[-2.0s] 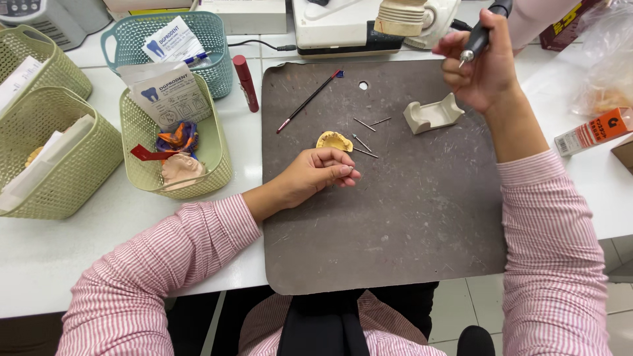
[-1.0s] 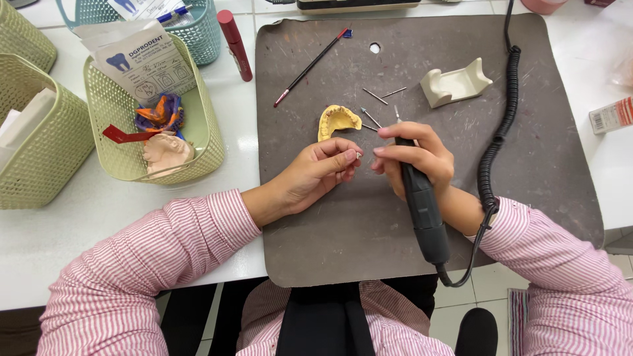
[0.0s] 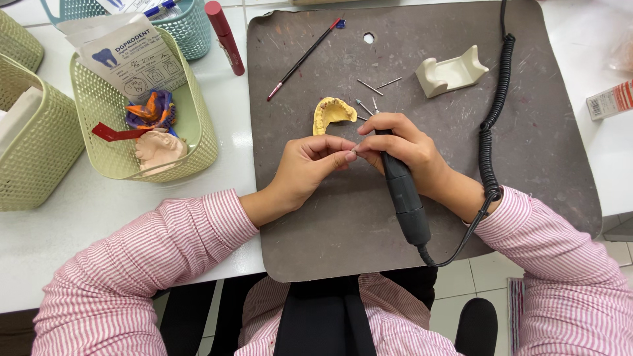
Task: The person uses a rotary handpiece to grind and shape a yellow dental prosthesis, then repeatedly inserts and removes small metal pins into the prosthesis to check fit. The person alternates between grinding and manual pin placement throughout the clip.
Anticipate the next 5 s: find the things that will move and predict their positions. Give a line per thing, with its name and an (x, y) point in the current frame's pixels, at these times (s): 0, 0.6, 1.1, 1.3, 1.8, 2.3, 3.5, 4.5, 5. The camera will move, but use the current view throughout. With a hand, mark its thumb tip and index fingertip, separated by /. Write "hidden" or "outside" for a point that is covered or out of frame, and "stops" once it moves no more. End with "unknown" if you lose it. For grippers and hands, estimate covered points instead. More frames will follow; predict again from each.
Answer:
black rotary handpiece: (402, 186) (443, 187) (424, 207) (420, 207) (421, 209) (425, 209) stops
right hand: (362, 155)/(363, 146) (382, 165)/(382, 140) (362, 164)/(375, 158) stops

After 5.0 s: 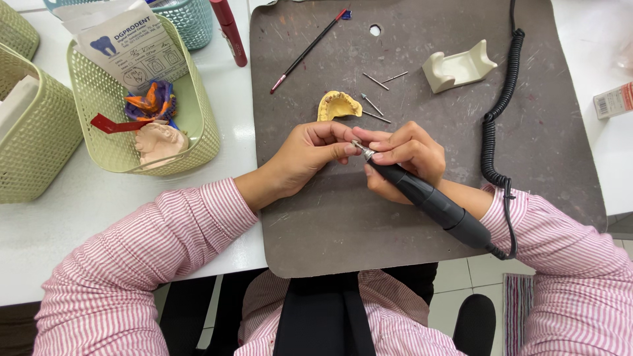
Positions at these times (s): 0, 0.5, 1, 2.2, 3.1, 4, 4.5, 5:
black rotary handpiece: (430, 201) (430, 204) (435, 196) (442, 180) (497, 79) (485, 67) stops
tiny dental crown: (355, 144) (354, 145) (355, 142) (356, 143) (359, 148) (346, 117) (344, 92) hidden
left hand: (350, 148)/(357, 143) (350, 147)/(357, 141) (350, 147)/(356, 143) (351, 148)/(351, 142) (357, 155)/(355, 148) (345, 124)/(342, 121) (340, 98)/(337, 92) (345, 94)/(344, 89)
right hand: (365, 160)/(380, 155) (366, 162)/(379, 155) (371, 157)/(384, 147) (380, 151)/(391, 141) (463, 56)/(445, 80) outside outside (459, 14)/(467, 38)

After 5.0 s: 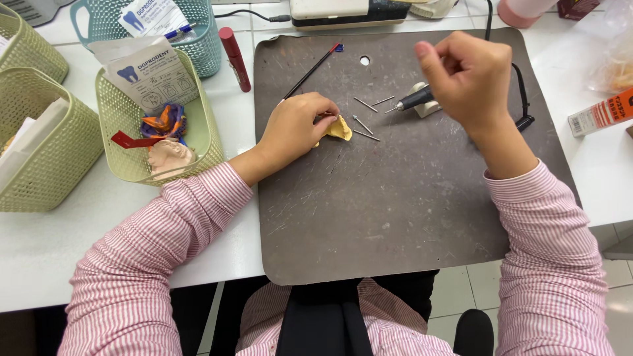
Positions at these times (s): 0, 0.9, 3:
yellow dental arch model: (335, 128) (337, 124) (335, 157)
left hand: (335, 119)/(335, 114) (328, 114)/(332, 110) (304, 136)/(314, 124)
right hand: (429, 51)/(439, 70) (395, 77)/(409, 88) unknown

